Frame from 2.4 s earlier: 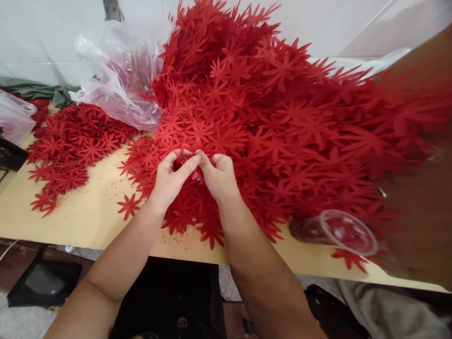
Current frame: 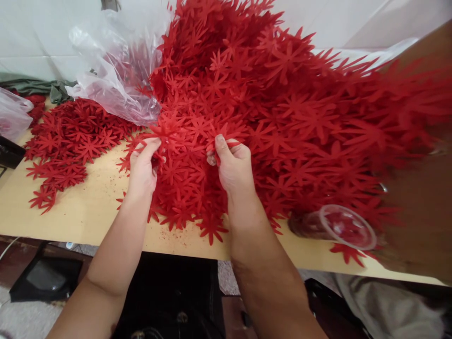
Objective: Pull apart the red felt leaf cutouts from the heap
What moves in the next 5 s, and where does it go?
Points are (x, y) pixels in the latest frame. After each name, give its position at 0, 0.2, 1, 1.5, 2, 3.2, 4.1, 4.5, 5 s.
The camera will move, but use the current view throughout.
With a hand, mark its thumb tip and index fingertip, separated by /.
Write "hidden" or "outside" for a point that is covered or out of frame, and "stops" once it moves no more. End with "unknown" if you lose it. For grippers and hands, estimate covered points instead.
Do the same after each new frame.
stack of red felt leaf cutouts: (162, 148) (185, 151) (195, 156) (182, 149) (186, 152) (188, 148) (196, 147) stops
left hand: (161, 139)/(158, 142) (177, 145)/(172, 147) (190, 154)/(186, 159) (175, 144)/(166, 151) (188, 149)/(177, 157) (183, 147)/(180, 153) (188, 149)/(182, 155) (202, 158)/(195, 151) (196, 152)/(190, 160)
right hand: (217, 136)/(213, 154) (206, 142)/(211, 161) (202, 148)/(200, 162) (191, 160)/(194, 157) (193, 153)/(195, 154) (206, 146)/(199, 135) (218, 139)/(208, 152) (206, 142)/(204, 157) (211, 142)/(205, 161)

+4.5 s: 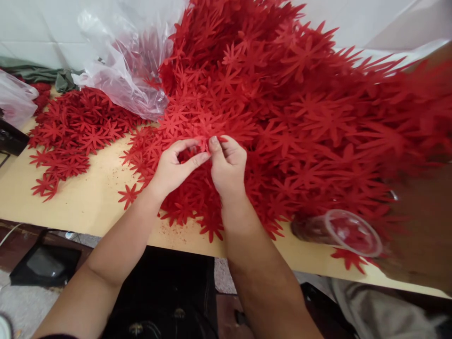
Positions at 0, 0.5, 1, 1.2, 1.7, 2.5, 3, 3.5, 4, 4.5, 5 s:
stack of red felt leaf cutouts: (203, 144) (205, 142) (200, 141) (199, 142) (178, 135) (190, 152) (188, 144) hidden hidden hidden hidden
thick stack of red felt leaf cutouts: hidden hidden hidden hidden hidden hidden hidden hidden (192, 142) (204, 140) (197, 143)
left hand: (207, 153)/(201, 145) (201, 147)/(195, 154) (201, 147)/(197, 140) (196, 144)/(189, 151) (174, 133)/(173, 141) (181, 151)/(184, 130) (180, 146)/(183, 129) (191, 172)/(196, 155) (185, 139)/(185, 134) (200, 147)/(195, 129) (196, 146)/(198, 142)
right hand: (214, 136)/(210, 153) (219, 137)/(211, 156) (208, 140)/(204, 151) (208, 139)/(207, 157) (241, 134)/(241, 122) (211, 144)/(221, 124) (194, 150)/(195, 143) (216, 138)/(212, 139) (186, 156)/(197, 140) (208, 140)/(200, 148) (197, 147)/(194, 145)

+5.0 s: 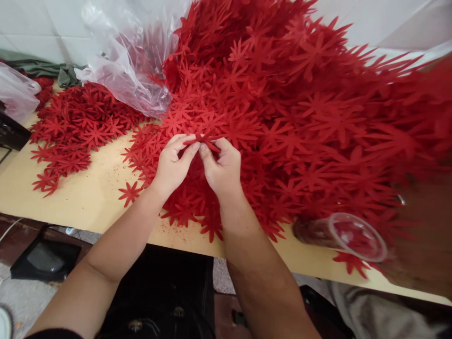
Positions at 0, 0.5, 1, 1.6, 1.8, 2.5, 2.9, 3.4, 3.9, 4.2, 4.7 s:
thick stack of red felt leaf cutouts: (201, 141) (211, 144) (199, 147) (204, 145) (203, 144) (191, 143) (187, 148) (204, 155) (202, 144) stops
left hand: (199, 144)/(201, 140) (211, 155)/(208, 153) (193, 149)/(190, 149) (217, 153)/(209, 141) (215, 152)/(208, 144) (188, 147)/(186, 139) (186, 146)/(189, 146) (209, 157)/(210, 154) (208, 149)/(204, 144) (209, 149)/(199, 150) (204, 147)/(196, 148)
right hand: (200, 144)/(198, 143) (224, 135)/(217, 135) (235, 129)/(230, 141) (217, 137)/(214, 136) (213, 137)/(213, 139) (247, 127)/(233, 146) (237, 129)/(232, 138) (243, 128)/(217, 141) (217, 137)/(213, 137) (230, 131)/(229, 133) (234, 134)/(261, 109)

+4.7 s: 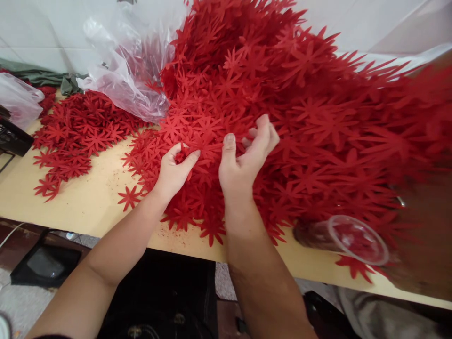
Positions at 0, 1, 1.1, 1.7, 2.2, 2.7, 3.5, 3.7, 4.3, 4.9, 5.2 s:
thick stack of red felt leaf cutouts: (200, 151) (201, 148) (200, 147) (202, 147) (202, 147) (193, 149) (187, 152) (184, 153) (174, 158) (182, 145) (192, 145)
left hand: (201, 152)/(193, 153) (203, 150)/(195, 153) (202, 149)/(194, 152) (202, 149)/(194, 152) (204, 152)/(196, 149) (187, 139)/(193, 140) (179, 138)/(188, 135) (176, 139)/(183, 136) (168, 139)/(175, 137) (186, 143)/(182, 140) (192, 150)/(190, 144)

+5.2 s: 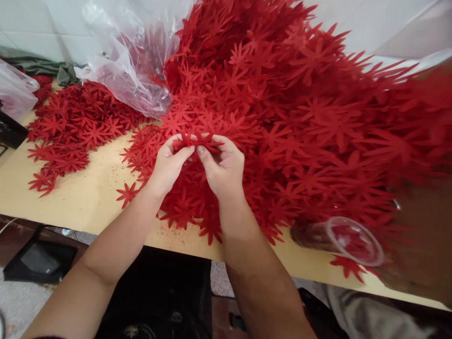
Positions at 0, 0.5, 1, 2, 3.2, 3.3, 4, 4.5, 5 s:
thick stack of red felt leaf cutouts: (196, 141) (197, 145) (201, 142) (201, 142) (193, 147) (195, 147) (198, 143) (203, 149) (193, 144)
left hand: (195, 146)/(194, 141) (205, 145)/(200, 142) (205, 149)/(204, 148) (201, 146)/(197, 147) (194, 142)/(201, 140) (195, 148)/(198, 138) (192, 136)/(194, 144) (214, 153)/(206, 146) (197, 143)/(189, 140)
right hand: (198, 148)/(202, 137) (230, 134)/(219, 158) (223, 139)/(221, 138) (217, 139)/(212, 155) (241, 137)/(240, 128) unknown

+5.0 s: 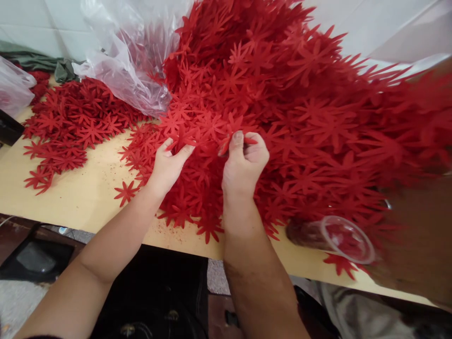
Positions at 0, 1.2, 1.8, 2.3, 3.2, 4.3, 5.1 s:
thick stack of red felt leaf cutouts: (191, 142) (195, 140) (167, 131) (196, 145) (205, 137) (198, 144) (205, 140)
left hand: (195, 142)/(187, 138) (199, 141)/(197, 147) (179, 129)/(172, 144) (203, 152)/(198, 145) (206, 145)/(200, 141) (199, 144)/(194, 147) (206, 148)/(201, 146)
right hand: (241, 131)/(231, 142) (223, 133)/(224, 152) (240, 132)/(232, 144) (194, 150)/(197, 141) (222, 138)/(225, 135) (199, 148)/(202, 142) (213, 140)/(213, 158)

